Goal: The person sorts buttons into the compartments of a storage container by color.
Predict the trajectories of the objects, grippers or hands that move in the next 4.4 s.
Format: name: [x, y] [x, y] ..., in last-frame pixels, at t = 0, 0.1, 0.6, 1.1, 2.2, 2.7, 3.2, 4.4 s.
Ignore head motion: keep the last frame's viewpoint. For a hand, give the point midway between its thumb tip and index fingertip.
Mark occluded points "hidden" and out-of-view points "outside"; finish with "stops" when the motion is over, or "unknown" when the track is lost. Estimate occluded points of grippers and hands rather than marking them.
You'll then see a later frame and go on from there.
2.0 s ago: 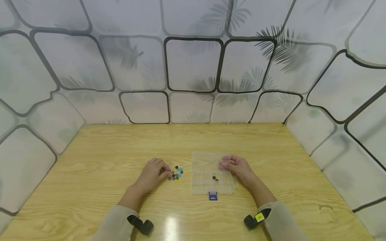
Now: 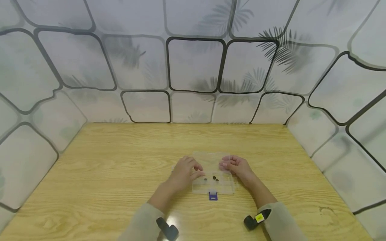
gray button: [170, 178] [170, 178] [170, 178] [170, 178] [171, 179] [171, 179] [171, 179] [196, 172]
left hand: [203, 172] [200, 172] [183, 173] [172, 174] [171, 179] [171, 180] [172, 182] [196, 173]

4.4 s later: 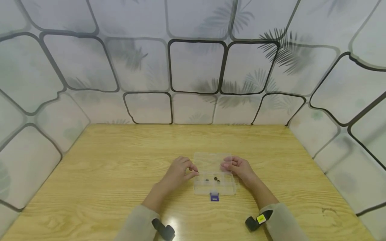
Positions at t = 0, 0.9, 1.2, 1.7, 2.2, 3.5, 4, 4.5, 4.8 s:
gray button: [198, 173] [210, 175] [212, 179] stops
left hand: [198, 173] [210, 175] [209, 173] [192, 169] [174, 168] [179, 181] [179, 183] [181, 186] [185, 190]

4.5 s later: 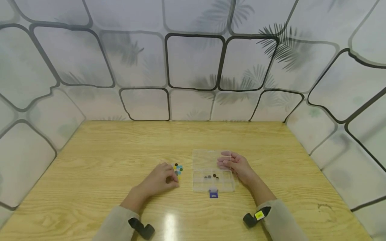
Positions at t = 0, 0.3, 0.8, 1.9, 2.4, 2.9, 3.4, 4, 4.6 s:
yellow button: [178, 183] hidden hidden hidden [216, 186] stops
left hand: [178, 184] [183, 188] [189, 185] [218, 180] [216, 178] [199, 176] [182, 173] [173, 176] [174, 177]

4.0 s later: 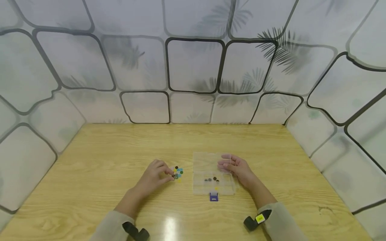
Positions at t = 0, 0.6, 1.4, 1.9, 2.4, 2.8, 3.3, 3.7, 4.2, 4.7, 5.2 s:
gray button: [174, 178] [174, 178] [175, 182] [175, 182] [179, 184] [187, 182] [203, 178] [208, 175] [207, 180] stops
left hand: [173, 178] [175, 180] [175, 184] [175, 184] [179, 186] [187, 183] [202, 178] [208, 176] [208, 172] [196, 170] [178, 166]

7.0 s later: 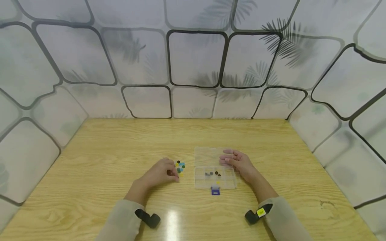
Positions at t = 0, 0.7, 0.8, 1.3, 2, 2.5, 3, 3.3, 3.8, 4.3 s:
dark brown button: hidden hidden hidden hidden [189, 177] [206, 171] [218, 169] [219, 168] [216, 172] [216, 172]
left hand: [179, 180] [188, 185] [188, 184] [189, 183] [190, 178] [205, 172] [217, 169] [219, 168] [210, 165] [192, 161]

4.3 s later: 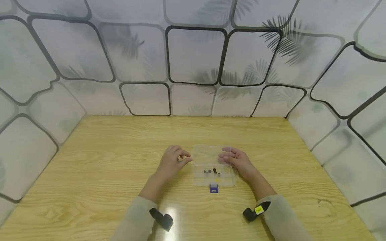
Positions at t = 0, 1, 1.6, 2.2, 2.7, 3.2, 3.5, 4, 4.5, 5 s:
gray button: [173, 164] [173, 164] [172, 164] [173, 165] [175, 167] [177, 168] [176, 168] [177, 170] [180, 169] [195, 169]
left hand: [191, 159] [171, 161] [172, 165] [173, 167] [174, 168] [177, 168] [177, 168] [177, 171] [180, 170] [194, 169]

